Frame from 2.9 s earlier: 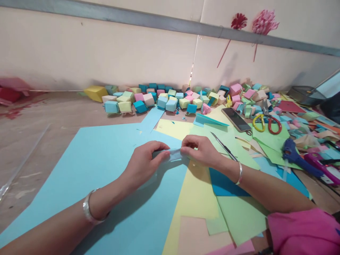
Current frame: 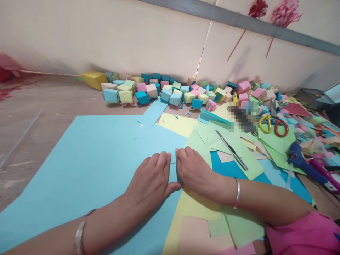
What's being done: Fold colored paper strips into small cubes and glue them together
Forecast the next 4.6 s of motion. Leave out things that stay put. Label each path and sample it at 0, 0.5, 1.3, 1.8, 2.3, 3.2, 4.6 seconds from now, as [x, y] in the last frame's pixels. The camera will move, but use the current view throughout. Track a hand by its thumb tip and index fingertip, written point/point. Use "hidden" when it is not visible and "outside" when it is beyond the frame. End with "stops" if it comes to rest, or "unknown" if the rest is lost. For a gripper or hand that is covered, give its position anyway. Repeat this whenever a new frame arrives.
light blue folded paper strip: [173, 158] [169, 158] [172, 159] [170, 159] [165, 160] [165, 162] [166, 156]
left hand: [177, 184]/[169, 161] [171, 184]/[152, 177] [175, 191]/[171, 159] [178, 193]/[170, 159] [169, 200]/[153, 162] [168, 198]/[154, 161] [155, 159]/[161, 149]
right hand: [188, 164]/[184, 168] [195, 165]/[189, 170] [192, 175]/[188, 177] [183, 163]/[176, 158] [192, 166]/[187, 166] [184, 164]/[179, 161] [176, 155]/[181, 161]

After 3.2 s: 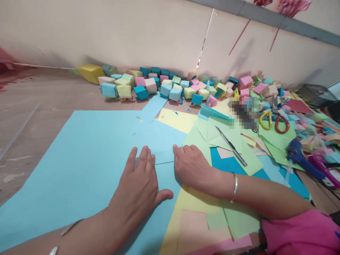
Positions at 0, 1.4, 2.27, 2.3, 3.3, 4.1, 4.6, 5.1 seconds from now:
left hand: [167, 192]/[153, 157] [154, 155]/[160, 145] [151, 157]/[159, 157] [152, 157]/[158, 158] [158, 159]/[160, 163] [159, 167]/[157, 171] [157, 154]/[156, 161] [156, 152]/[154, 156]
right hand: [184, 159]/[178, 157] [175, 151]/[180, 157] [176, 152]/[171, 155] [177, 152]/[172, 155] [185, 157]/[175, 159] [181, 162]/[180, 167] [177, 153]/[184, 160] [179, 154]/[182, 158]

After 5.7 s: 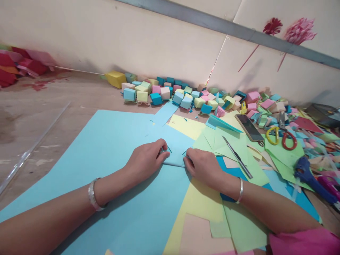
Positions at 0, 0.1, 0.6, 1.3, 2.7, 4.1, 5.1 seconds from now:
light blue folded paper strip: [176, 155] [176, 155] [177, 155] [175, 164] [171, 162] [177, 157] [179, 164]
left hand: [166, 152]/[165, 153] [166, 152]/[165, 153] [167, 154]/[173, 142] [159, 159]/[169, 162] [174, 163]/[181, 151] [165, 169]/[181, 154] [182, 168]/[183, 165]
right hand: [187, 158]/[190, 162] [187, 158]/[190, 162] [187, 157]/[183, 144] [189, 163]/[186, 168] [193, 168]/[184, 166] [191, 154]/[189, 158] [191, 169]/[190, 170]

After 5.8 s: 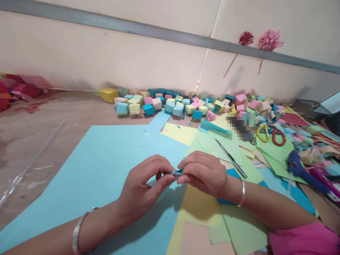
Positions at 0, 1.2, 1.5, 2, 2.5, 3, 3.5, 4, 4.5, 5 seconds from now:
light blue folded paper strip: [176, 174] [175, 185] [175, 186] [176, 188] [176, 193] [167, 206] [169, 144] [161, 151] [172, 165] [174, 170]
left hand: [173, 174]/[173, 180] [171, 173]/[167, 179] [171, 174]/[169, 176] [172, 171]/[170, 177] [173, 170]/[167, 179] [178, 175]/[171, 184] [169, 160]/[171, 154] [169, 161]/[170, 162] [175, 174]/[176, 180] [163, 173]/[174, 171]
right hand: [179, 184]/[186, 181] [176, 177]/[179, 172] [176, 174]/[180, 172] [177, 173]/[180, 175] [176, 168]/[179, 175] [178, 179]/[180, 184] [184, 151]/[188, 151] [180, 164]/[179, 159] [179, 169]/[178, 166] [184, 170]/[184, 169]

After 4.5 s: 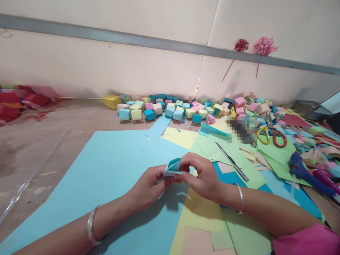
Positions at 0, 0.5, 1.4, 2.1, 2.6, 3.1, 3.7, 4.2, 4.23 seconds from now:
light blue folded paper strip: [173, 169] [175, 174] [174, 167] [173, 171] [176, 165] [173, 163] [173, 159] [175, 167] [175, 168]
left hand: [176, 178]/[177, 184] [164, 177]/[175, 175] [160, 173]/[171, 170] [171, 182]/[171, 190] [174, 183]/[176, 174] [167, 175]/[174, 161] [163, 164]/[167, 160] [167, 164]/[168, 169] [168, 165]/[169, 170]
right hand: [180, 172]/[179, 170] [184, 173]/[184, 172] [186, 171]/[184, 178] [185, 168]/[181, 168] [189, 154]/[188, 150] [187, 155]/[183, 156] [187, 154]/[184, 158] [185, 167]/[180, 165] [183, 169]/[178, 166]

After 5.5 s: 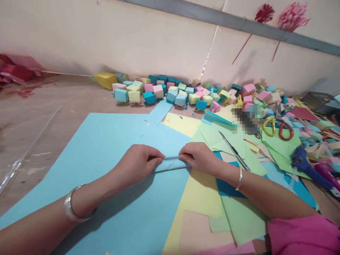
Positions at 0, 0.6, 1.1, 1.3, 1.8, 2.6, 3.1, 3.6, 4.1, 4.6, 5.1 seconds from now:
left hand: [162, 161]/[165, 163] [163, 163]/[167, 166] [165, 166]/[168, 165] [163, 165]/[168, 164] [163, 163]/[174, 161] [163, 163]/[174, 152] [173, 192]/[160, 163] [170, 196]/[160, 165] [172, 206]/[167, 170] [170, 200]/[166, 168] [176, 199]/[175, 190]
right hand: [182, 156]/[182, 160] [179, 155]/[184, 160] [178, 176]/[176, 177] [192, 178]/[190, 181] [192, 187]/[178, 168] [190, 172]/[179, 158] [195, 175]/[184, 157] [171, 188]/[166, 165] [178, 180]/[169, 166] [201, 173]/[193, 162] [189, 160]/[188, 164]

